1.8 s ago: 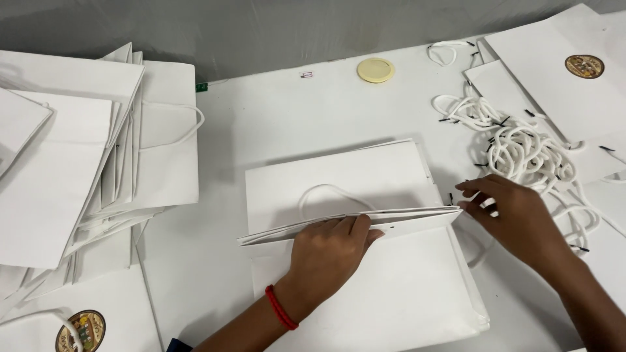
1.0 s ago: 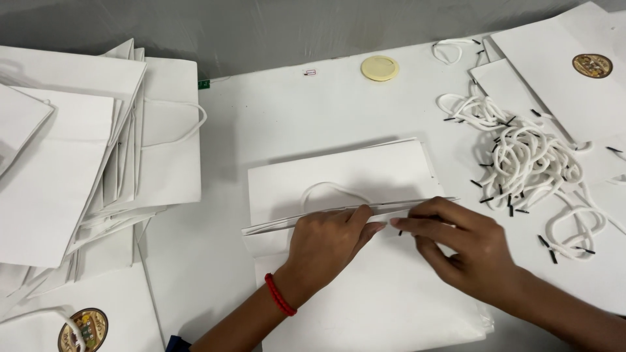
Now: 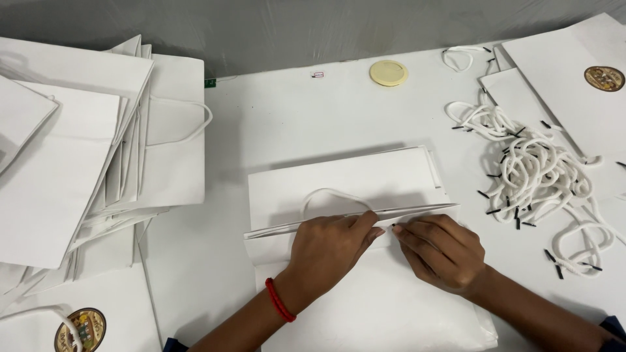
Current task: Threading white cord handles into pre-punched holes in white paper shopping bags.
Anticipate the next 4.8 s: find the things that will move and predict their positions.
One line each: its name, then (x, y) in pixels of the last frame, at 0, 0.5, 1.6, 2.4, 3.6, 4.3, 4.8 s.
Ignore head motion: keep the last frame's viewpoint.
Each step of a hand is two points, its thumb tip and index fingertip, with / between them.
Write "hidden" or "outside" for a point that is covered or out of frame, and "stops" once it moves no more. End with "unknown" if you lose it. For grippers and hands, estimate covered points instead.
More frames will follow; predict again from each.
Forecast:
white cord with black tips: (421, 240) (421, 238) (428, 255) (464, 290) (388, 273) (379, 264) (380, 264)
left hand: (381, 234)/(366, 224) (370, 235)/(374, 234) (364, 232)/(367, 228) (380, 328)/(389, 311) (307, 249)/(309, 246) (308, 246)/(313, 237) (308, 250)/(318, 242)
right hand: (401, 230)/(400, 228) (396, 226)/(399, 215) (396, 269)/(401, 262) (533, 270)/(541, 263) (335, 325)/(327, 322) (327, 265)/(335, 266) (320, 264)/(324, 261)

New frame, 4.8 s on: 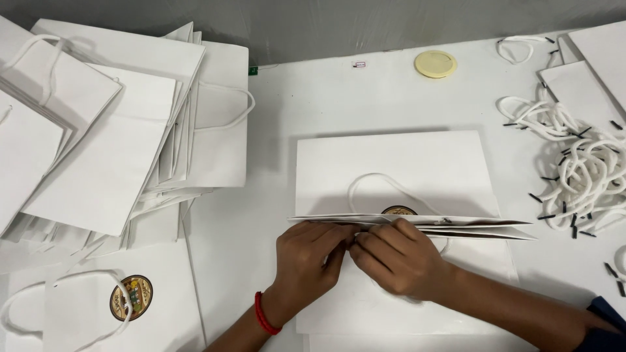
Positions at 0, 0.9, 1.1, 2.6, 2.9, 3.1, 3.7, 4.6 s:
white cord with black tips: (416, 256) (388, 281) (389, 282) (408, 263) (407, 264) (403, 267) (403, 267) (408, 263)
right hand: (354, 251)/(358, 249) (361, 244)/(360, 238) (356, 245)/(362, 238) (368, 261)/(369, 262) (371, 263)/(376, 266) (373, 266)/(379, 268) (375, 261)/(385, 265) (369, 255)/(372, 254)

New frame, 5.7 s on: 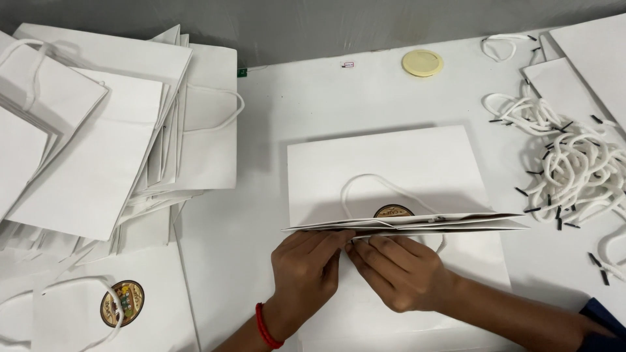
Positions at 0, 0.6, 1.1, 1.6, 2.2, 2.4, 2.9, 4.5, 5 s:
white cord with black tips: (403, 260) (391, 272) (401, 311) (428, 272) (394, 347) (394, 347) (394, 347) hidden hidden
left hand: (334, 244)/(348, 233) (351, 253)/(354, 248) (361, 260)/(357, 257) (345, 255)/(350, 247) (354, 290)/(354, 275) (303, 268)/(304, 263) (328, 288)/(316, 259) unknown
right hand: (361, 256)/(356, 248) (370, 254)/(366, 247) (374, 259)/(371, 252) (395, 298)/(368, 263) (387, 339)/(378, 309) (501, 248)/(502, 223) (466, 270)/(483, 236) (472, 269)/(465, 246) (538, 204)/(529, 189)

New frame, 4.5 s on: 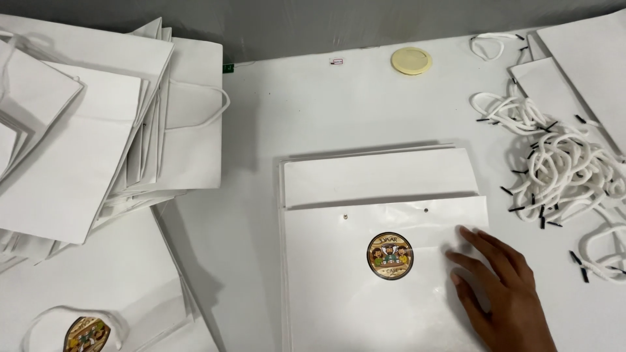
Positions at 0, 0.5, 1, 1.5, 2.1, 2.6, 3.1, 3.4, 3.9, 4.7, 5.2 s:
white paper bag with round logo: (391, 284) (391, 284) (396, 278) (399, 282) (399, 281) (400, 281) (400, 284) (399, 287) (404, 292) (401, 292) (396, 292)
white cord with black tips: hidden (526, 206) (514, 202) (474, 206) (466, 208) (468, 211) (461, 209) (462, 214) (469, 258) (440, 241) (397, 243)
right hand: (457, 280)/(450, 256) (521, 213)/(513, 198) (505, 204)/(495, 194) (439, 216)/(439, 208) (441, 233)/(427, 219) (434, 228)/(430, 216) (435, 229)/(447, 220) (428, 236)/(438, 233) (476, 266)/(483, 250) (464, 250)/(448, 235) (368, 251)/(358, 236)

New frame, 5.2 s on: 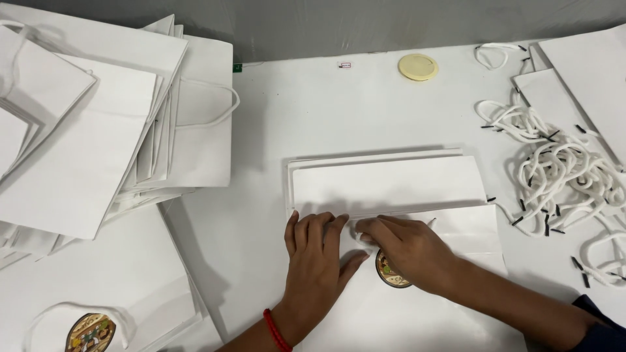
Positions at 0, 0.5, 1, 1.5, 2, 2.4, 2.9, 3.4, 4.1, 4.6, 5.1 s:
white paper bag with round logo: (399, 286) (396, 283) (396, 278) (401, 278) (401, 280) (401, 279) (408, 271) (383, 204) (381, 210) (389, 214) (384, 213)
white cord with black tips: (401, 238) (421, 241) (417, 237) (402, 237) (430, 245) (405, 247) (392, 194) stops
white cord with black tips: hidden hidden hidden hidden hidden hidden hidden (537, 211) (537, 211) (529, 185) (489, 194)
left hand: (365, 254)/(343, 217) (363, 254)/(343, 221) (361, 253)/(349, 230) (351, 247)/(347, 225) (347, 249)/(345, 224) (345, 246)/(347, 234) (358, 265)/(362, 249) (407, 306)/(411, 282) (396, 241)/(391, 240) (418, 234)/(393, 236) (412, 229)/(394, 229)
right hand: (372, 245)/(363, 229) (364, 237)/(360, 232) (356, 234)/(360, 222) (363, 233)/(362, 222) (370, 254)/(371, 243) (382, 254)/(380, 230) (398, 241)/(386, 209) (436, 260)/(412, 221) (510, 208)/(499, 196) (497, 191)/(497, 184) (437, 238)/(432, 228)

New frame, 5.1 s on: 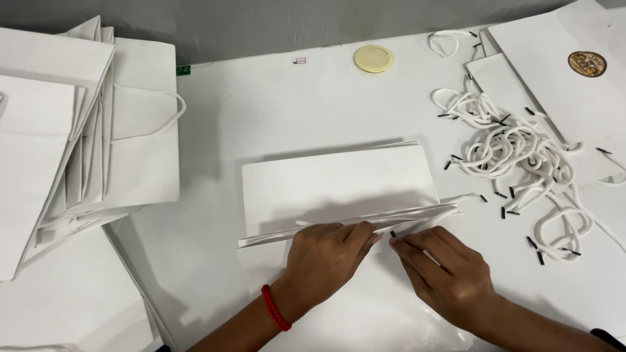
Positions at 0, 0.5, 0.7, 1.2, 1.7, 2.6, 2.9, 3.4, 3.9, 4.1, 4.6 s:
white paper bag with round logo: (348, 223) (347, 222) (347, 222) (347, 223) (348, 204) stops
white cord with black tips: (438, 215) (437, 215) (438, 217) (444, 221) (475, 264) (444, 297) outside (372, 313) (349, 320) (325, 305) (325, 289)
left hand: (378, 238)/(360, 240) (369, 244)/(375, 241) (372, 244)/(376, 244) (378, 247)/(373, 240) (382, 252)/(383, 246) (352, 317)/(359, 296) (314, 306)/(316, 289) (304, 288)/(308, 268) (311, 238)/(308, 240) (310, 239)/(308, 239) (305, 244)/(314, 234)
right hand: (403, 247)/(397, 237) (400, 242)/(404, 234) (400, 247)/(397, 236) (415, 252)/(418, 236) (456, 301)/(453, 271) (525, 275)/(510, 260) (382, 320)/(378, 311) (349, 319)/(347, 310) (347, 277)/(340, 268) (332, 256)/(326, 253) (329, 257)/(320, 247)

